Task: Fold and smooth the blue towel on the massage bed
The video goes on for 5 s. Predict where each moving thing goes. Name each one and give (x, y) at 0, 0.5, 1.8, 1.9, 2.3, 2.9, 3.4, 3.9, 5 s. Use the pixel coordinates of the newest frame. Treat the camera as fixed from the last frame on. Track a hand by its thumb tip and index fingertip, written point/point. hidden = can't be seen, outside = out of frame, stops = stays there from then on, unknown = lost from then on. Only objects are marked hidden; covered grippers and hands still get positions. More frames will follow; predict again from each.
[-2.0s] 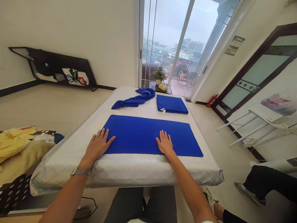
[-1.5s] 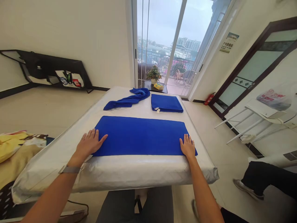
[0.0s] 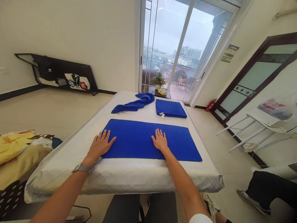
right hand: (153, 135)/(156, 130) (184, 138)/(187, 134) (170, 134)/(172, 127) (158, 131)/(159, 125) (172, 130)/(175, 127) (182, 131)/(185, 128) (182, 131)/(185, 128) (180, 129)/(183, 126) (183, 131)/(186, 128)

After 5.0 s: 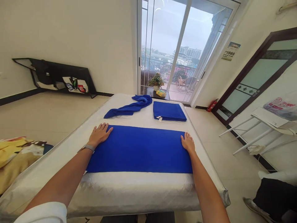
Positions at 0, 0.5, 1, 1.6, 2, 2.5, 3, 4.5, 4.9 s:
left hand: (112, 129)/(108, 123) (143, 132)/(141, 126) (121, 129)/(117, 124) (114, 128)/(110, 123) (113, 128)/(109, 123) (111, 129)/(109, 122) (152, 137)/(151, 130) (110, 130)/(108, 124) (110, 130)/(108, 124)
right hand: (182, 136)/(186, 133) (182, 136)/(186, 132) (182, 136)/(186, 132) (168, 132)/(171, 130) (157, 135)/(160, 130) (182, 136)/(185, 132) unknown

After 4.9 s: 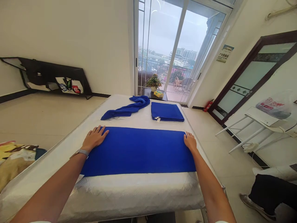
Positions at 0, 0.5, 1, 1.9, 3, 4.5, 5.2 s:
blue towel with white tag: (142, 151) (142, 151) (141, 150) (141, 151) (120, 151) (140, 177) (171, 189)
left hand: (107, 132)/(105, 127) (106, 131)/(104, 127) (173, 154)/(174, 149) (188, 165)/(187, 165) (70, 170)/(69, 172) (56, 149)/(49, 135) unknown
right hand: (185, 135)/(187, 132) (185, 133)/(184, 131) (185, 133)/(184, 131) (186, 133)/(185, 133) (98, 127)/(97, 127) (208, 150)/(206, 143) (259, 186)/(260, 179)

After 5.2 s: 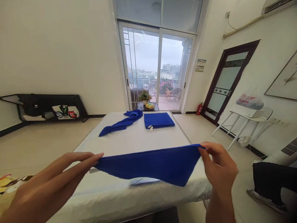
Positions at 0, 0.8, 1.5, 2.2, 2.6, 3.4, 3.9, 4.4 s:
blue towel with white tag: (151, 165) (138, 156) (139, 157) (132, 165) (129, 172) (136, 133) (139, 151) (138, 152)
right hand: (200, 149)/(201, 146) (140, 136)/(137, 131) (165, 175)/(163, 175) (165, 174)/(166, 174) (166, 177)/(165, 173) (164, 116)/(164, 117) (163, 158)/(161, 159) (165, 162)/(162, 162)

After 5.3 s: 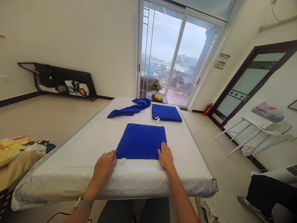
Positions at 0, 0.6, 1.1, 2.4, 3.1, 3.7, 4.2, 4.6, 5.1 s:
left hand: (116, 154)/(117, 152) (156, 152)/(155, 143) (129, 152)/(123, 143) (160, 141)/(159, 136) (134, 138)/(129, 132) (134, 138)/(129, 132) (142, 130)/(136, 128) (157, 132)/(156, 128) (135, 128)/(131, 124)
right hand: (159, 150)/(162, 143) (159, 150)/(162, 143) (159, 150)/(162, 144) (159, 139)/(161, 134) (158, 138)/(161, 133) (158, 131)/(161, 128) stops

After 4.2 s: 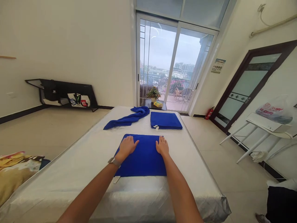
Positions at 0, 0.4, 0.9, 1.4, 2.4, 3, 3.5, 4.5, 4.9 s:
left hand: (140, 141)/(134, 138) (156, 141)/(155, 137) (132, 139)/(128, 134) (133, 139)/(128, 134) (158, 142)/(160, 138) (132, 139)/(128, 135) (126, 135)/(125, 133) (126, 136)/(128, 133) (162, 140)/(163, 136)
right hand: (157, 141)/(161, 136) (158, 142)/(160, 136) (157, 141)/(160, 136) (156, 140)/(160, 136) (157, 142)/(159, 136) (157, 139)/(160, 135) (163, 136)/(163, 136) stops

